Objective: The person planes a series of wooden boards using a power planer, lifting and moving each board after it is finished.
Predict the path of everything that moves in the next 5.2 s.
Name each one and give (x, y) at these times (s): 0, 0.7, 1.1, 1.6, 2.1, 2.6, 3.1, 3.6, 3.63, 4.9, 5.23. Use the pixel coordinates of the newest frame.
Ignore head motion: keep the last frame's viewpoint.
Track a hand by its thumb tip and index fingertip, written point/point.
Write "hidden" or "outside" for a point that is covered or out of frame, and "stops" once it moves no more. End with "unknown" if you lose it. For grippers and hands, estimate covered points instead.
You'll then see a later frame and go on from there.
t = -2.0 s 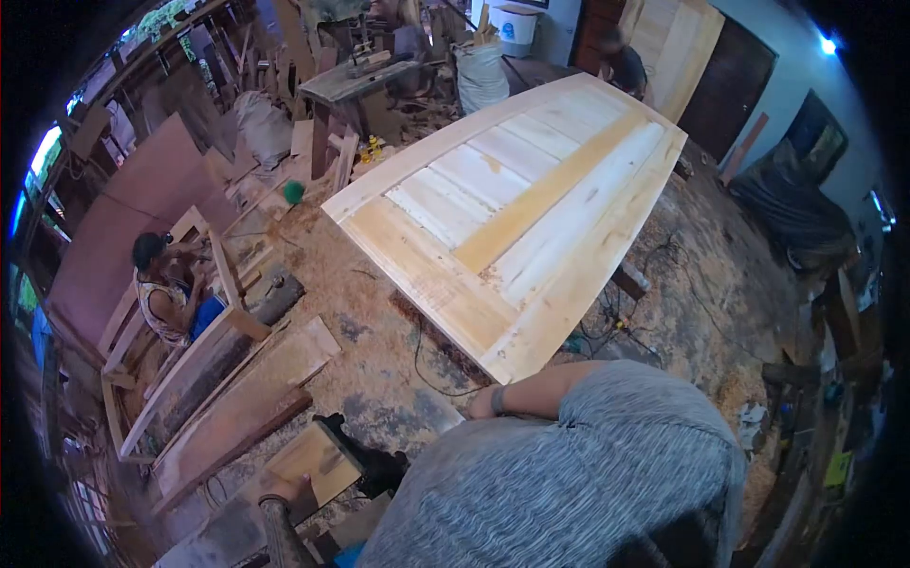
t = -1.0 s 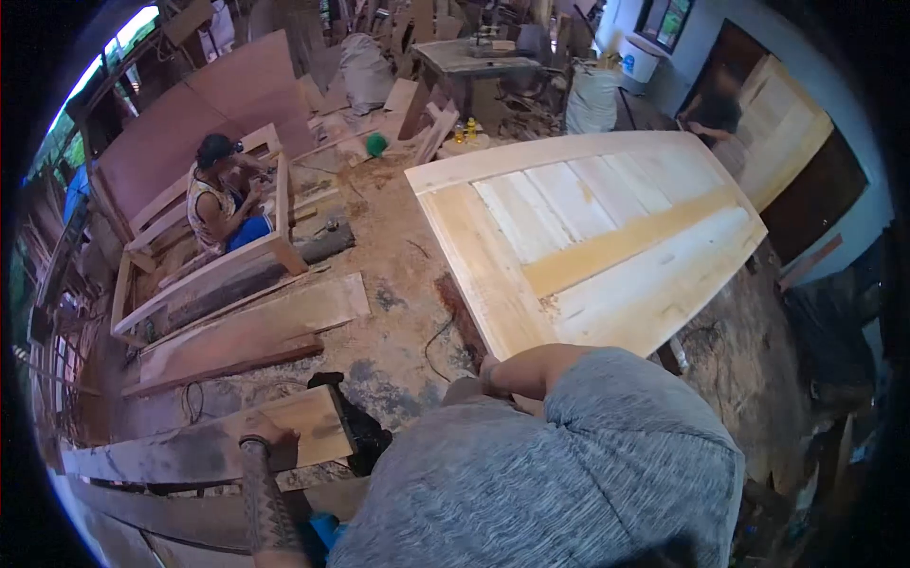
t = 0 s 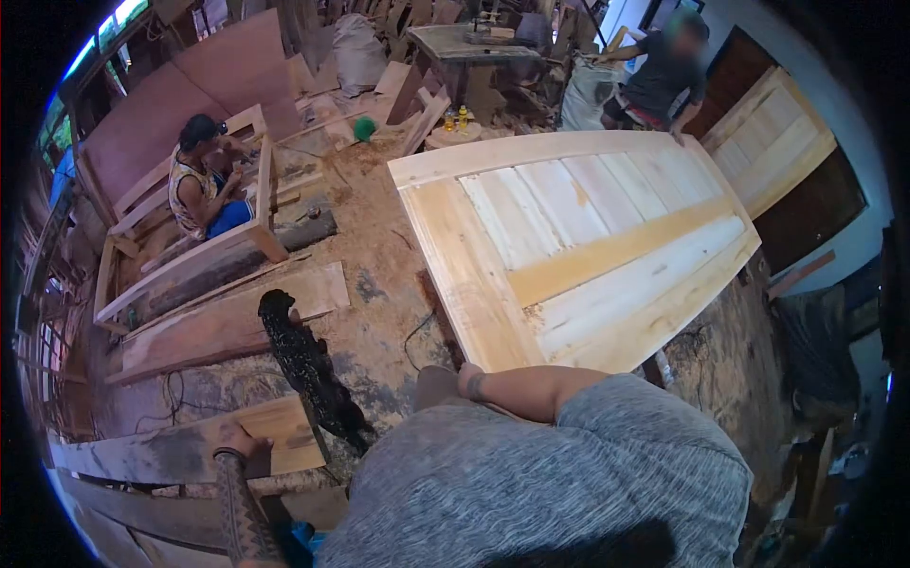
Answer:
left hand: (270, 444)/(242, 427) (263, 446)/(241, 425) (263, 446)/(232, 422) (275, 447)/(252, 426) (298, 447)/(254, 437) (301, 453)/(255, 435) (304, 447)/(253, 436) (302, 451)/(250, 438) (302, 450)/(250, 438) (278, 438)/(254, 437) (278, 441)/(256, 435)
right hand: (463, 389)/(468, 388) (464, 386)/(468, 384) (461, 380)/(466, 379) (470, 380)/(476, 380) (437, 468)/(436, 460) (489, 474)/(488, 463) (483, 467)/(481, 456) (481, 466)/(478, 458) (481, 466)/(478, 458) (489, 504)/(487, 493) (491, 508)/(491, 498)

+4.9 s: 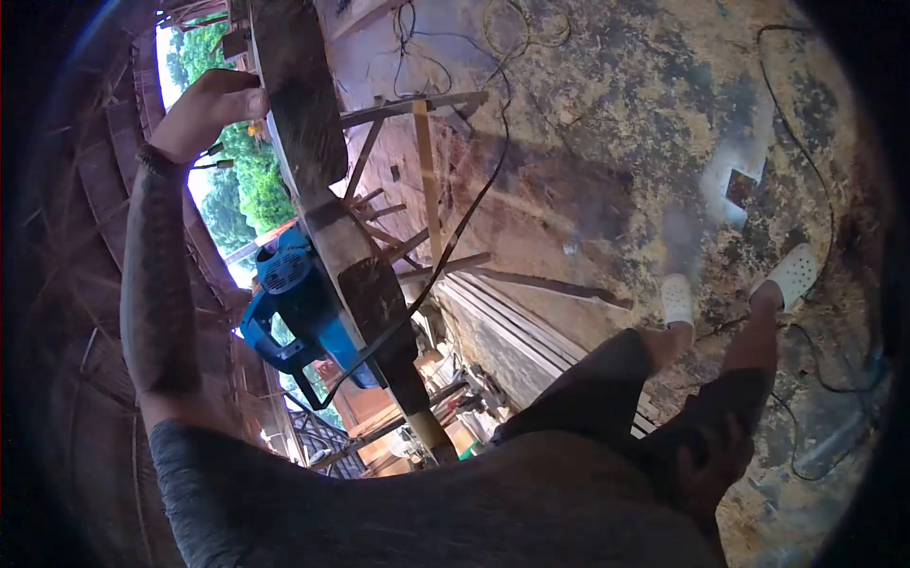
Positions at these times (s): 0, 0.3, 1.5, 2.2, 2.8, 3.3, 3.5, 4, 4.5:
blue electric power planer: (303, 315) (303, 315) (297, 317) (212, 233) (261, 133) (356, 107) (341, 111) (326, 119) (337, 118)
left hand: (260, 97)/(255, 93) (259, 104)/(264, 88) (336, 261)/(331, 249) (328, 257)/(330, 262) (274, 219)/(283, 220) (188, 5)/outside (196, 40)/(243, 17) (241, 71)/(254, 54) (229, 46)/(249, 39)
right hand: (688, 451)/(711, 430) (681, 456)/(705, 437) (233, 415)/(212, 367) (132, 346)/(148, 329) (113, 266)/(139, 230) (114, 278)/(131, 241) (142, 243)/(159, 217) (191, 199)/(211, 176) (156, 245)/(170, 209)

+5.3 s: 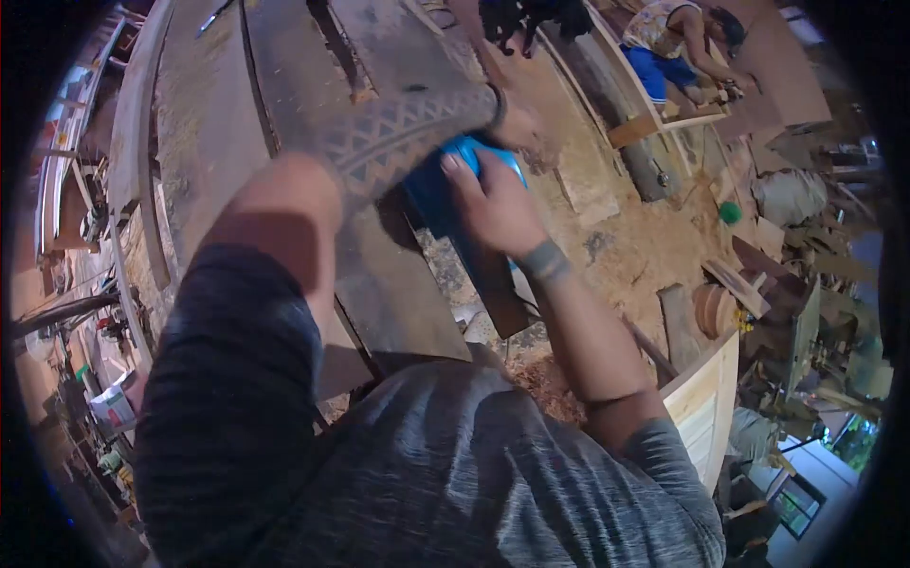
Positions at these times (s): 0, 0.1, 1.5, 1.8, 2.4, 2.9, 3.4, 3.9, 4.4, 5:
blue electric power planer: (455, 182) (437, 150) (497, 175) (570, 295) (494, 122) (566, 289) (513, 163) (550, 247) (529, 203) (521, 206)
left hand: (530, 153)/(526, 146) (515, 122)/(519, 117) (551, 163)/(546, 161) (619, 287)/(612, 283) (538, 100)/(537, 101) (618, 274)/(611, 268) (555, 138)/(552, 136) (598, 225)/(587, 221) (584, 185)/(575, 177) (569, 176)/(566, 175)
right hand: (448, 161)/(462, 172) (427, 124)/(442, 139) (513, 165)/(519, 173) (594, 321)/(596, 296) (500, 78)/(503, 97) (594, 321)/(596, 297) (529, 136)/(530, 142) (575, 268)/(577, 255) (546, 206)/(550, 204) (542, 202)/(539, 198)

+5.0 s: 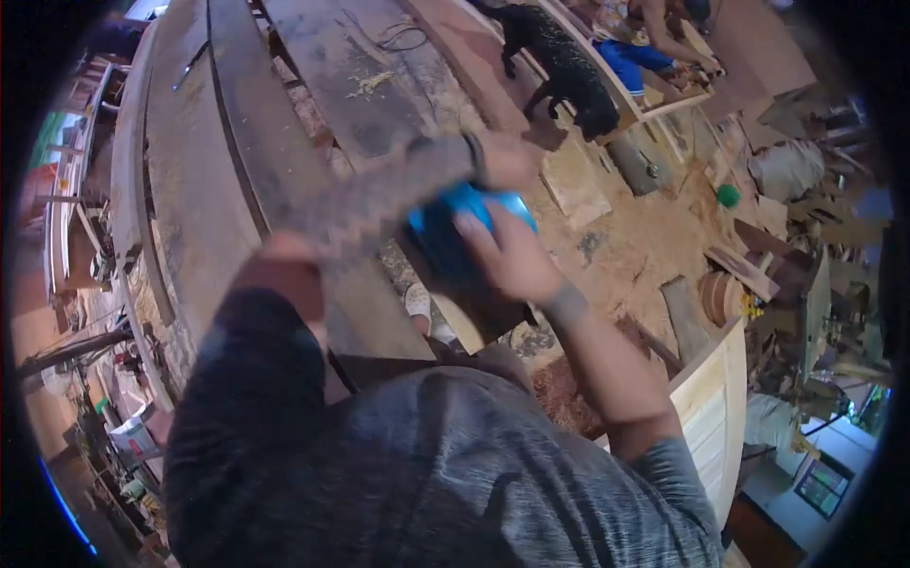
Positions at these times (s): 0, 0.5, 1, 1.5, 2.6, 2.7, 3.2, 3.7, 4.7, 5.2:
blue electric power planer: (462, 224) (474, 273) (401, 170) (497, 366) (464, 309) (489, 350) (425, 253) (393, 176) (559, 343) (475, 329)
left hand: (517, 185)/(517, 184) (546, 245)/(537, 232) (462, 122)/(465, 116) (557, 338)/(551, 334) (522, 281)/(517, 279) (550, 333)/(547, 328) (495, 226)/(492, 218) (452, 87)/(456, 80) (465, 215)/(442, 169) (462, 219)/(458, 184)
right hand: (464, 221)/(469, 215) (479, 290)/(491, 270) (372, 148)/(391, 162) (510, 403)/(517, 378) (462, 348)/(478, 329) (498, 392)/(511, 364) (416, 273)/(436, 262) (384, 181)/(416, 161) (556, 335)/(561, 331) (466, 326)/(470, 323)

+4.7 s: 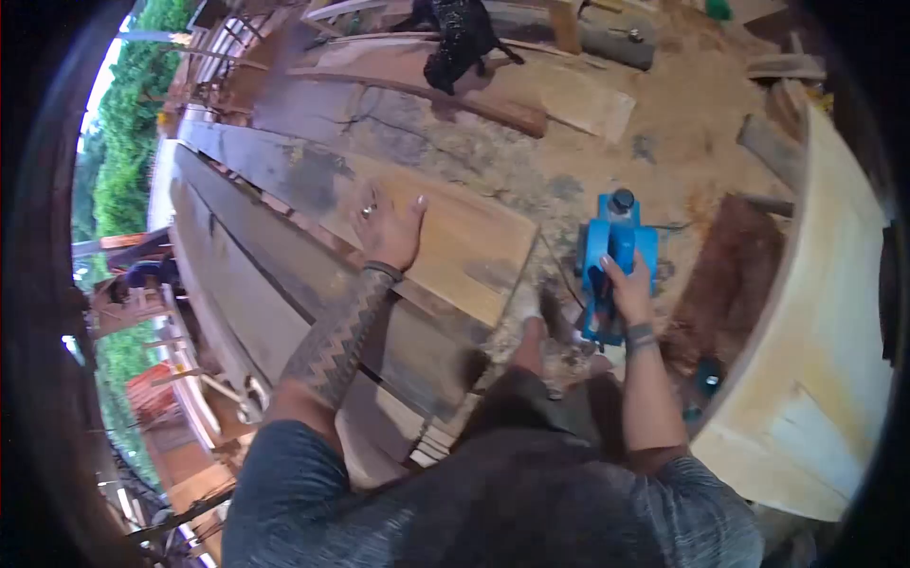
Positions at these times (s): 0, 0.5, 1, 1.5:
blue electric power planer: (619, 263) (566, 299) (583, 290) (581, 303)
left hand: (418, 201)/(375, 182) (413, 207)/(391, 183) (400, 201)/(384, 181) (399, 200)/(387, 181)
right hand: (606, 255)/(615, 247) (553, 301)/(559, 296) (569, 294)/(577, 290) (566, 306)/(579, 300)

